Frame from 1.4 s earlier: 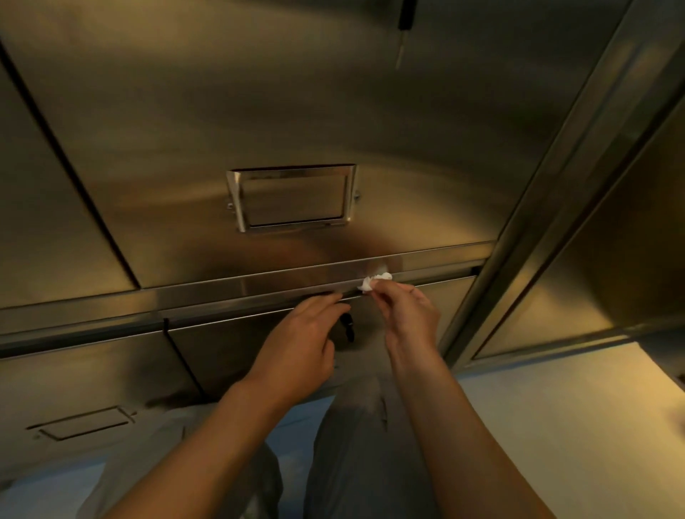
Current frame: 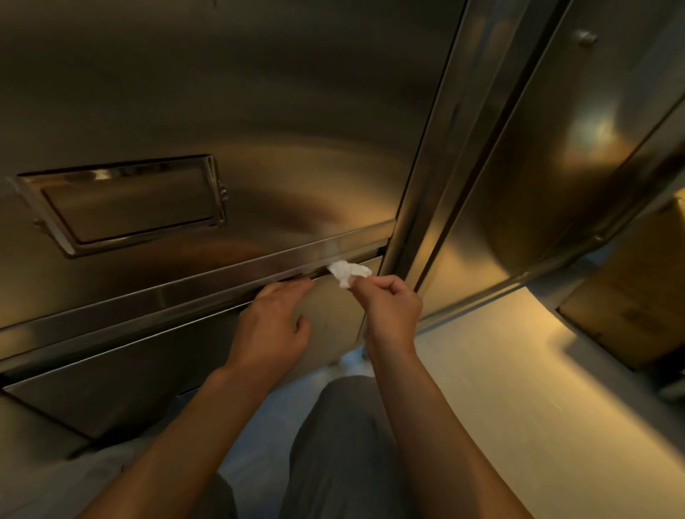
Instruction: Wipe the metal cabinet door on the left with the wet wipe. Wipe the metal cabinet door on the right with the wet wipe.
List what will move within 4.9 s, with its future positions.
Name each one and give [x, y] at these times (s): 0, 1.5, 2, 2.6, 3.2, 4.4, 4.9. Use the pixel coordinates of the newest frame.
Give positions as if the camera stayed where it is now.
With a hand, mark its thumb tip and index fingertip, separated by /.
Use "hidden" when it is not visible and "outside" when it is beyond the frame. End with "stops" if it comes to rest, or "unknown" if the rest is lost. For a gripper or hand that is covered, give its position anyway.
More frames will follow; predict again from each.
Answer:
white wet wipe: [348, 273] [672, 280] hidden hidden hidden hidden hidden
left hand: [304, 319]/[311, 277] outside/[669, 259] unknown
right hand: [352, 283]/[360, 285] outside unknown

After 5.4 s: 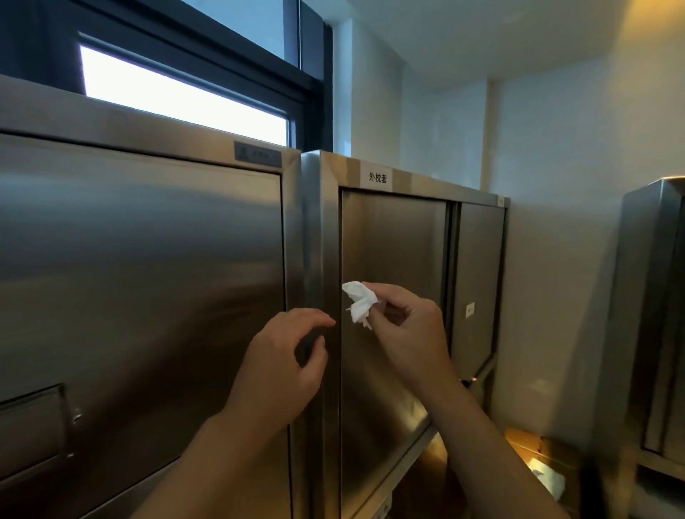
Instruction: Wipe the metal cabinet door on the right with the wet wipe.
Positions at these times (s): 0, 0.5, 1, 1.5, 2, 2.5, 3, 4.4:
white wet wipe: [360, 302] [360, 233] [350, 222] [332, 237] [350, 226] [331, 231] [332, 238] [330, 258]
left hand: [321, 343]/[336, 322] [328, 288]/[338, 265] [335, 281]/[341, 263] [329, 285]/[338, 258] [331, 286]/[335, 268] [332, 292]/[331, 279] [340, 311]/[333, 304] [340, 316]/[336, 305]
right hand: [368, 305]/[364, 282] [367, 238]/[367, 217] [343, 211]/[338, 195] [336, 243]/[331, 235] [359, 232]/[356, 225] [338, 229]/[333, 226] [336, 246]/[331, 243] [336, 272]/[330, 272]

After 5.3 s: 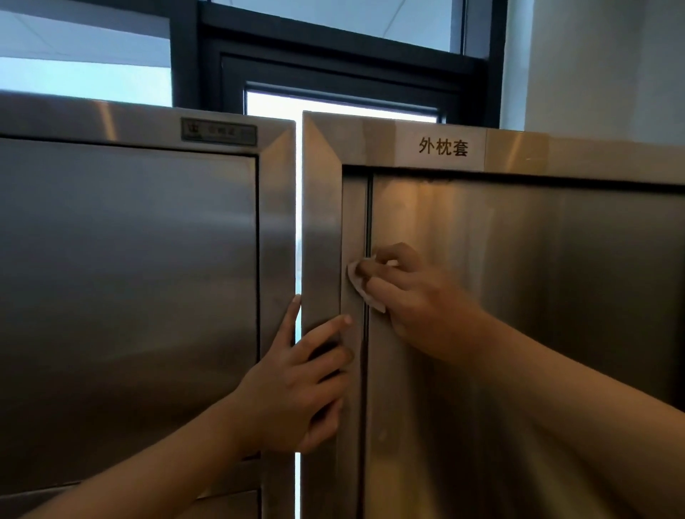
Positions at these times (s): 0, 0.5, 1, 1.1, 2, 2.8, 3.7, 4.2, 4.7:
white wet wipe: [360, 282] [367, 229] [362, 234] [362, 268] [347, 219] [349, 368] [358, 259] [361, 375] [354, 430]
left hand: [342, 395]/[341, 385] [341, 396]/[342, 382] [340, 395]/[341, 381] [340, 395]/[341, 380] [337, 395]/[342, 377] [321, 397]/[342, 371] [330, 294]/[337, 283] [335, 344]/[336, 333] [338, 378]/[335, 365]
right hand: [384, 285]/[367, 280] [388, 240]/[373, 224] [371, 230]/[371, 231] [377, 266]/[370, 264] [353, 235]/[352, 232] [344, 400]/[342, 382] [360, 258]/[364, 259] [368, 390]/[369, 386] [358, 448]/[361, 449]

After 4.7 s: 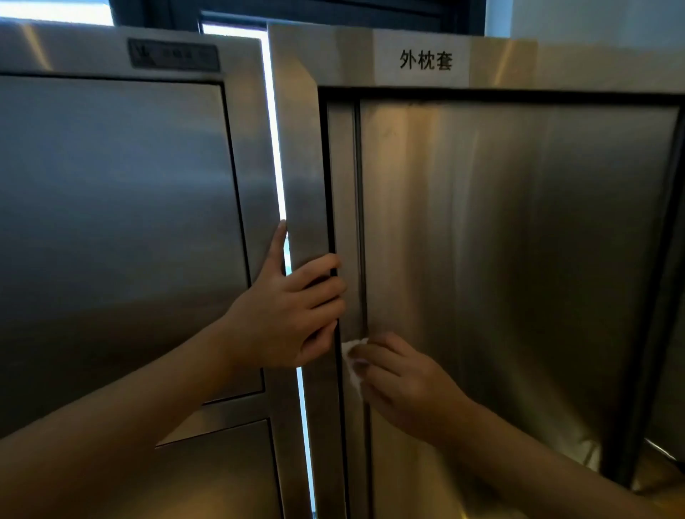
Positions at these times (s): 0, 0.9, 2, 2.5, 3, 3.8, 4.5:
white wet wipe: [352, 358] [343, 363] [354, 348] [361, 450] [348, 374] [348, 472] [348, 476]
left hand: [333, 312]/[329, 302] [329, 320]/[324, 306] [333, 341]/[327, 332] [335, 344]/[333, 335] [336, 344]/[326, 336] [337, 354]/[326, 343] [338, 368]/[330, 357]
right hand: [356, 373]/[360, 374] [341, 388]/[342, 380] [368, 365]/[360, 352] [369, 473]/[366, 467] [357, 386]/[355, 380] [350, 485]/[346, 484] [347, 485]/[348, 486]

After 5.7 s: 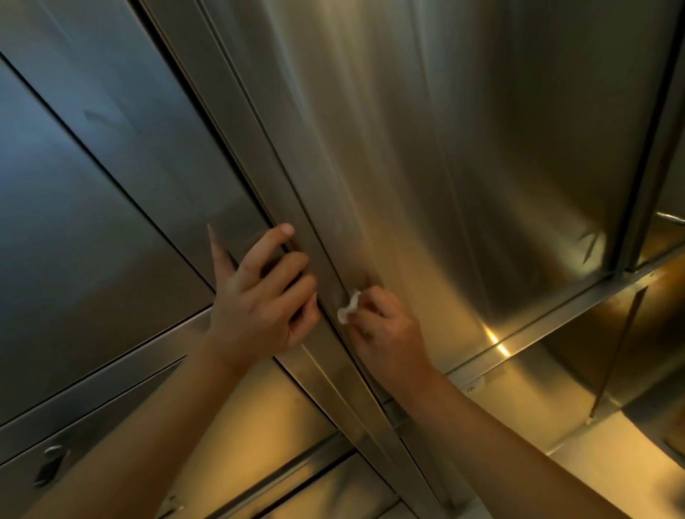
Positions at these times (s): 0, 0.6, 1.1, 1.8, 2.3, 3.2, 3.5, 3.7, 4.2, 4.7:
white wet wipe: [348, 308] [388, 386] [345, 298] [384, 398] [360, 347] [385, 403] [378, 376] [359, 335] [384, 397] [378, 366]
left hand: [308, 283]/[299, 279] [344, 335]/[336, 327] [345, 337]/[347, 308] [346, 346]/[346, 335] [347, 346]/[346, 326] [348, 343]/[341, 343] [349, 344]/[339, 347] [351, 343]/[342, 346] stops
right hand: [348, 308]/[355, 317] [397, 395]/[393, 402] [351, 320]/[347, 311] [387, 416]/[386, 413] [367, 348]/[368, 347] [389, 405]/[390, 414] [380, 382]/[384, 383] [364, 350]/[367, 353] [387, 415]/[387, 413] [380, 364]/[382, 373]

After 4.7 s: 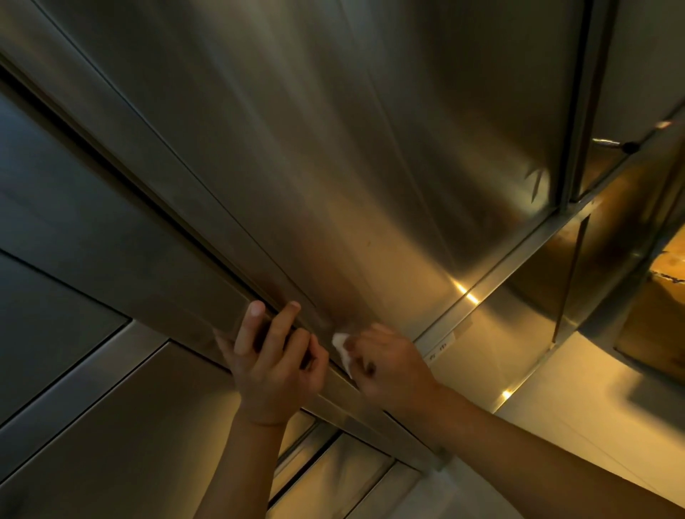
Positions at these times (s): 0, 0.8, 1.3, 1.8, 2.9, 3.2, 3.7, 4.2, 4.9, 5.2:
white wet wipe: [342, 349] [357, 357] [371, 371] [281, 268] [355, 377] [366, 391] [245, 275] outside outside outside
left hand: [308, 332]/[300, 335] [308, 332]/[300, 333] [308, 331]/[299, 334] [314, 331]/[303, 327] [316, 345]/[306, 344] [315, 348]/[309, 347] [215, 324]/[230, 302] outside outside outside
right hand: [344, 347]/[348, 355] [363, 359]/[361, 364] [379, 376]/[376, 376] [303, 271]/[294, 262] [368, 387]/[357, 382] [367, 389]/[365, 395] [266, 284]/[257, 269] outside outside outside

